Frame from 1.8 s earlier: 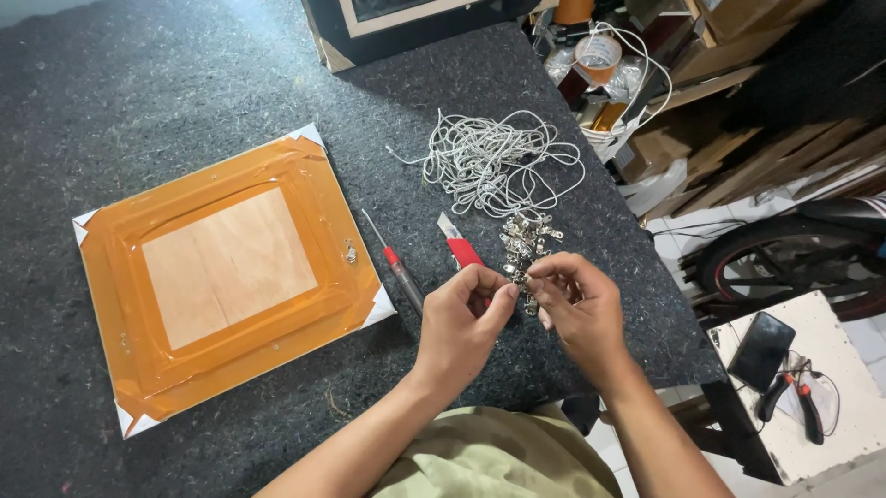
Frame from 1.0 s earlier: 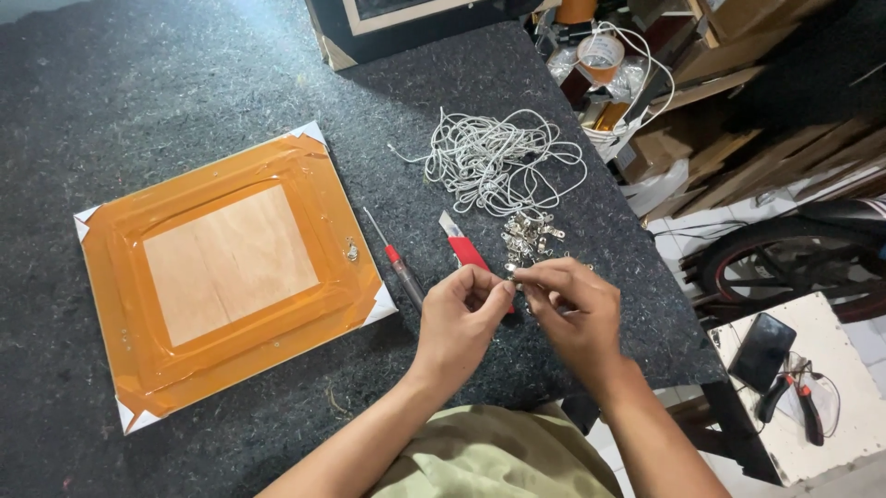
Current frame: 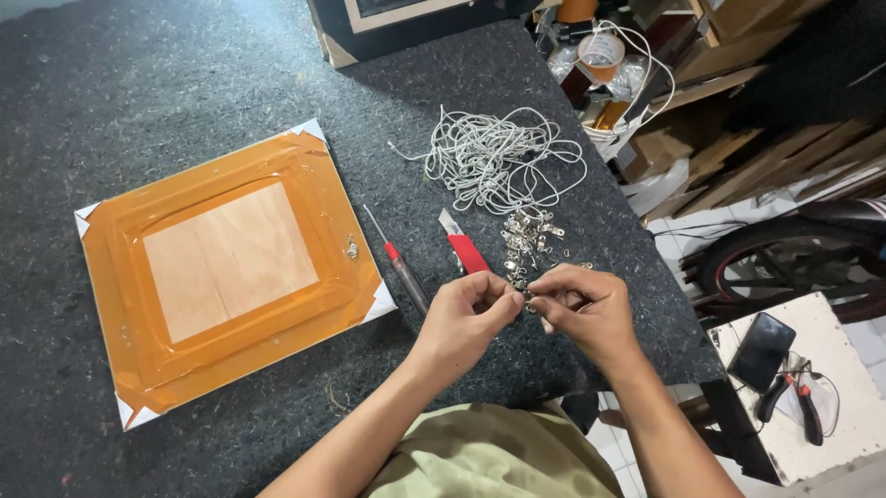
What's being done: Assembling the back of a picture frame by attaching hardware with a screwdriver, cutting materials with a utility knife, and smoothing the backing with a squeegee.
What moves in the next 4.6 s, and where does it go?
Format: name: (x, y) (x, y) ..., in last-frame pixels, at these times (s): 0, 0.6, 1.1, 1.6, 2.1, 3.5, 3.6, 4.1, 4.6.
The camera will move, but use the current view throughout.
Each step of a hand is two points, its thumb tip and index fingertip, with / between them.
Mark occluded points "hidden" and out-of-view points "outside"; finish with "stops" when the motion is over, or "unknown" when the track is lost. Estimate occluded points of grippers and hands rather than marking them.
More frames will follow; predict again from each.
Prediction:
small metal frame hanger: (526, 297) (526, 301) (532, 301) (538, 303) (538, 298) (536, 272) (534, 270) (537, 264) (540, 273)
left hand: (518, 298)/(516, 306) (519, 301)/(514, 308) (521, 306)/(520, 317) (535, 306)/(524, 321) (537, 296)/(526, 313) (522, 271)/(537, 268) (516, 268)/(530, 265) (518, 267)/(532, 264) (523, 269)/(535, 264)
right hand: (531, 304)/(533, 290) (531, 298)/(523, 297) (530, 308)/(534, 301) (530, 311)/(539, 305) (534, 297)/(545, 296) (549, 276)/(557, 253) (549, 276)/(553, 262) (550, 273)/(547, 255) (556, 276)/(560, 265)

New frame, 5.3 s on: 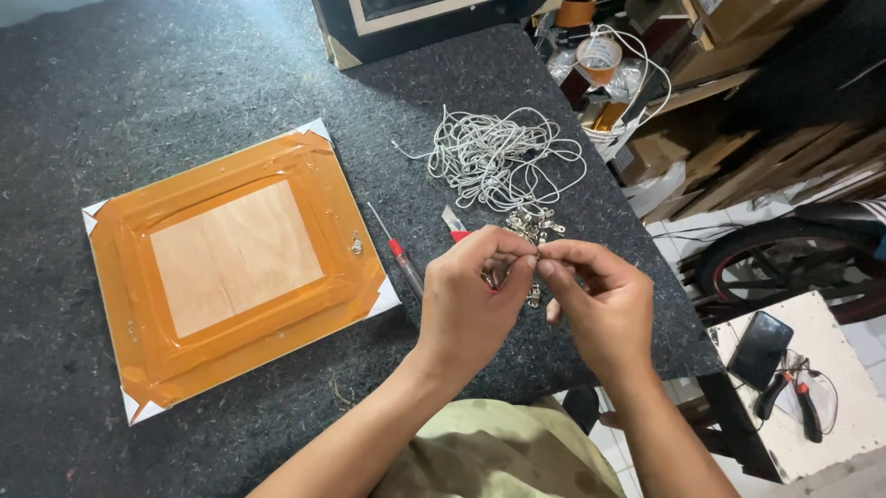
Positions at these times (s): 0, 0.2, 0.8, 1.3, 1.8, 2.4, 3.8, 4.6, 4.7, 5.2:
small metal frame hanger: (537, 256) (536, 260) (545, 269) (551, 270) (551, 272) (552, 279) (538, 301) (401, 329) (380, 339) (319, 366)
left hand: (524, 258)/(534, 256) (525, 262)/(527, 248) (541, 268)/(525, 250) (540, 267)/(523, 241) (543, 266)/(524, 246) (539, 275)/(506, 252) (531, 300)/(489, 285) (405, 347)/(352, 310) (383, 358)/(331, 318) (294, 388)/(267, 344)
right hand: (541, 267)/(544, 257) (537, 272)/(543, 258) (542, 277)/(545, 266) (550, 277)/(559, 264) (544, 285)/(553, 266) (547, 288)/(553, 273) (548, 298)/(536, 265) (420, 330)/(446, 311) (401, 339)/(426, 320) (355, 358)/(373, 355)

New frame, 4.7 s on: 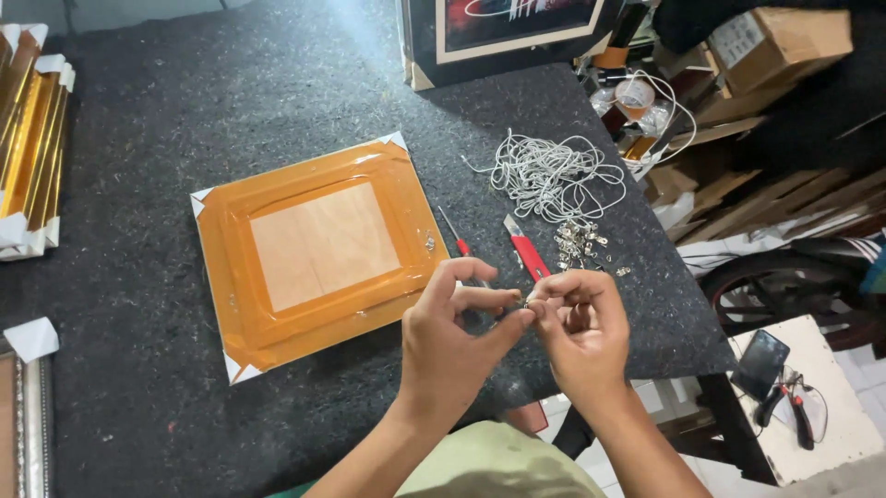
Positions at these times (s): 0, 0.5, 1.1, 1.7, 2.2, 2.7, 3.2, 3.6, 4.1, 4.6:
small metal frame hanger: (525, 303) (486, 318) (498, 299) (487, 290) (480, 290) (482, 293) (486, 299) (488, 302) (485, 292) (472, 295)
left hand: (531, 316)/(495, 284) (478, 330)/(457, 298) (477, 305)/(454, 263) (483, 306)/(484, 292) (472, 304)/(475, 289) (475, 303)/(483, 287) (472, 311)/(482, 295) (482, 317)/(492, 302) (473, 305)/(480, 291) (457, 304)/(465, 294)
right hand: (538, 305)/(555, 292) (503, 317)/(522, 314) (509, 299)/(519, 281) (495, 296)/(497, 283) (488, 295)/(504, 273) (490, 299)/(516, 264) (486, 311)/(520, 268) (496, 310)/(532, 287) (499, 286)/(536, 280) (476, 297)/(503, 279)

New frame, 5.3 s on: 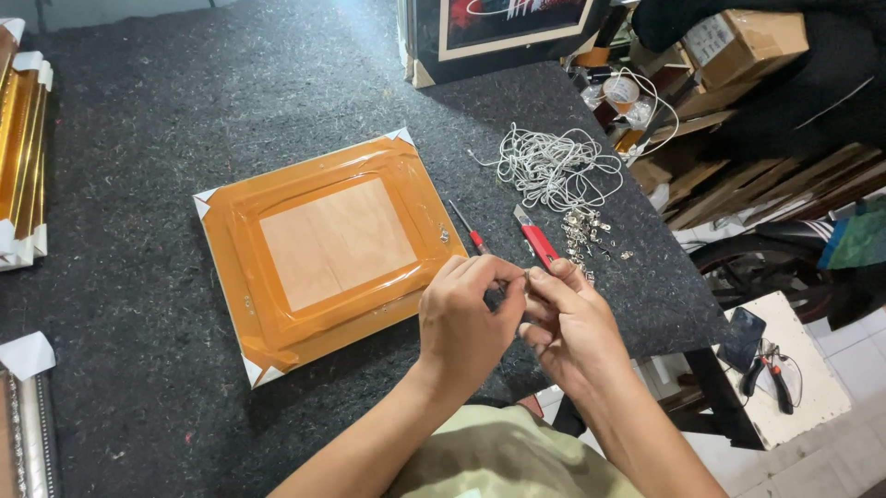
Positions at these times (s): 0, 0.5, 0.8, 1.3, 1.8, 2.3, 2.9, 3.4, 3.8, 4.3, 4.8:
small metal frame hanger: (527, 274) (528, 275) (537, 281) (537, 274) (540, 274) (541, 274) (545, 271) (546, 274) (527, 287) (557, 285) (551, 284)
left hand: (511, 283)/(518, 281) (517, 277)/(522, 286) (522, 285)/(525, 294) (526, 274)/(531, 278) (537, 278)/(533, 273) (545, 290)/(531, 275) (529, 279)/(536, 279) (538, 283)/(541, 274) (517, 283)/(516, 280) (556, 286)/(558, 276) (548, 283)/(550, 282)
right hand: (535, 274)/(552, 268) (527, 283)/(544, 246) (526, 289)/(557, 238) (543, 275)/(546, 245) (550, 276)/(559, 247) (554, 275)/(571, 261) (555, 271)/(569, 262) (557, 270)/(574, 258) (551, 293)/(559, 279) (624, 276)/(610, 271) (608, 237)/(613, 248)

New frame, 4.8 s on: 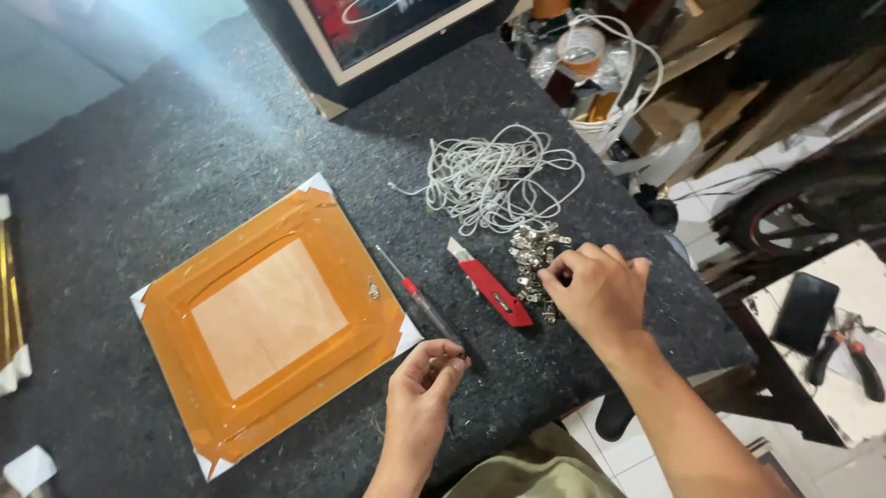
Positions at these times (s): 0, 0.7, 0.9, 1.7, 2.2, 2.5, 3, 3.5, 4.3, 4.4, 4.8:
small metal frame hanger: (464, 358) (322, 409) (286, 436) (249, 367) (253, 373) (250, 375) (234, 380) stops
tiny dark screw: hidden (341, 378) (292, 399) (252, 362) (251, 373) (248, 372) (240, 374) stops
left hand: (459, 358)/(463, 356) (321, 415)/(323, 398) (281, 442)/(287, 433) (246, 373)/(246, 363) (252, 381)/(254, 371) (246, 383)/(247, 375) (225, 388)/(225, 384) (228, 388)/(227, 383) (241, 391)/(238, 384) (242, 388)/(239, 379) (241, 385)/(240, 375)
right hand: (549, 271)/(557, 283) (347, 378)/(340, 374) (298, 400)/(290, 398) (261, 365)/(256, 355) (259, 379)/(256, 364) (252, 380)/(251, 365) (243, 379)/(246, 369) (239, 383)/(244, 367) (244, 380)/(238, 359) (245, 378)/(239, 360) (239, 382)/(236, 359)

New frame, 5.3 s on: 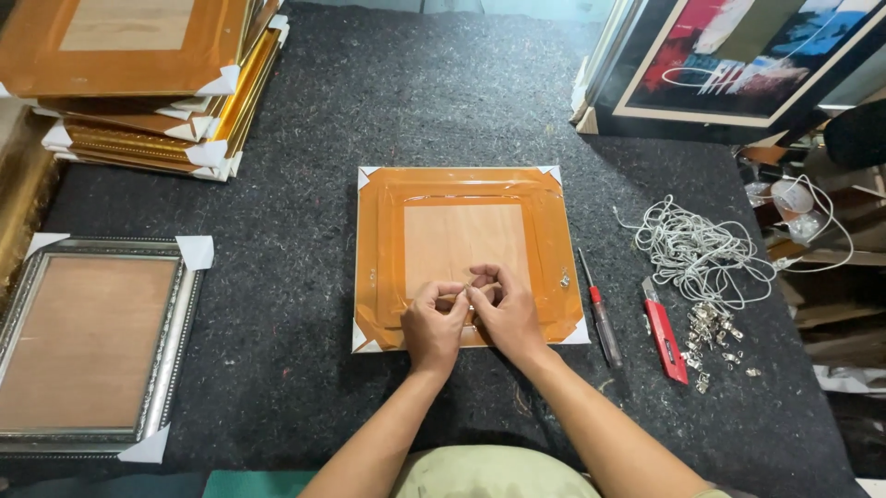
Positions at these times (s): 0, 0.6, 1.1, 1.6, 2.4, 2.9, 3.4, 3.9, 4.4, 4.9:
screwdriver with red collar and dark handle: (597, 303) (597, 303) (598, 306) (592, 328) (368, 354) (392, 353) (397, 339) (388, 334) (393, 336) (407, 332)
small metal frame hanger: (467, 288) (437, 279) (360, 290) (360, 303) (354, 315) (348, 310) (360, 279) (358, 278) (359, 283) (365, 285)
tiny dark screw: (467, 286) (440, 278) (362, 288) (362, 302) (356, 314) (350, 309) (362, 278) (360, 277) (360, 280) (365, 285)
left hand: (464, 294)/(464, 287) (435, 285)/(432, 279) (359, 297)/(354, 286) (360, 309)/(359, 297) (347, 318)/(355, 311) (342, 313)/(348, 311) (355, 286)/(359, 282) (356, 281)/(360, 282) (358, 286)/(359, 291) (360, 290)/(361, 295)
right hand: (472, 291)/(474, 269) (497, 284)/(496, 273) (594, 341)/(590, 323) (576, 338)/(590, 338) (344, 380)/(359, 334) (374, 374)/(383, 329) (389, 369)/(382, 324) (383, 358)/(375, 321) (388, 365)/(380, 325) (405, 368)/(402, 329)

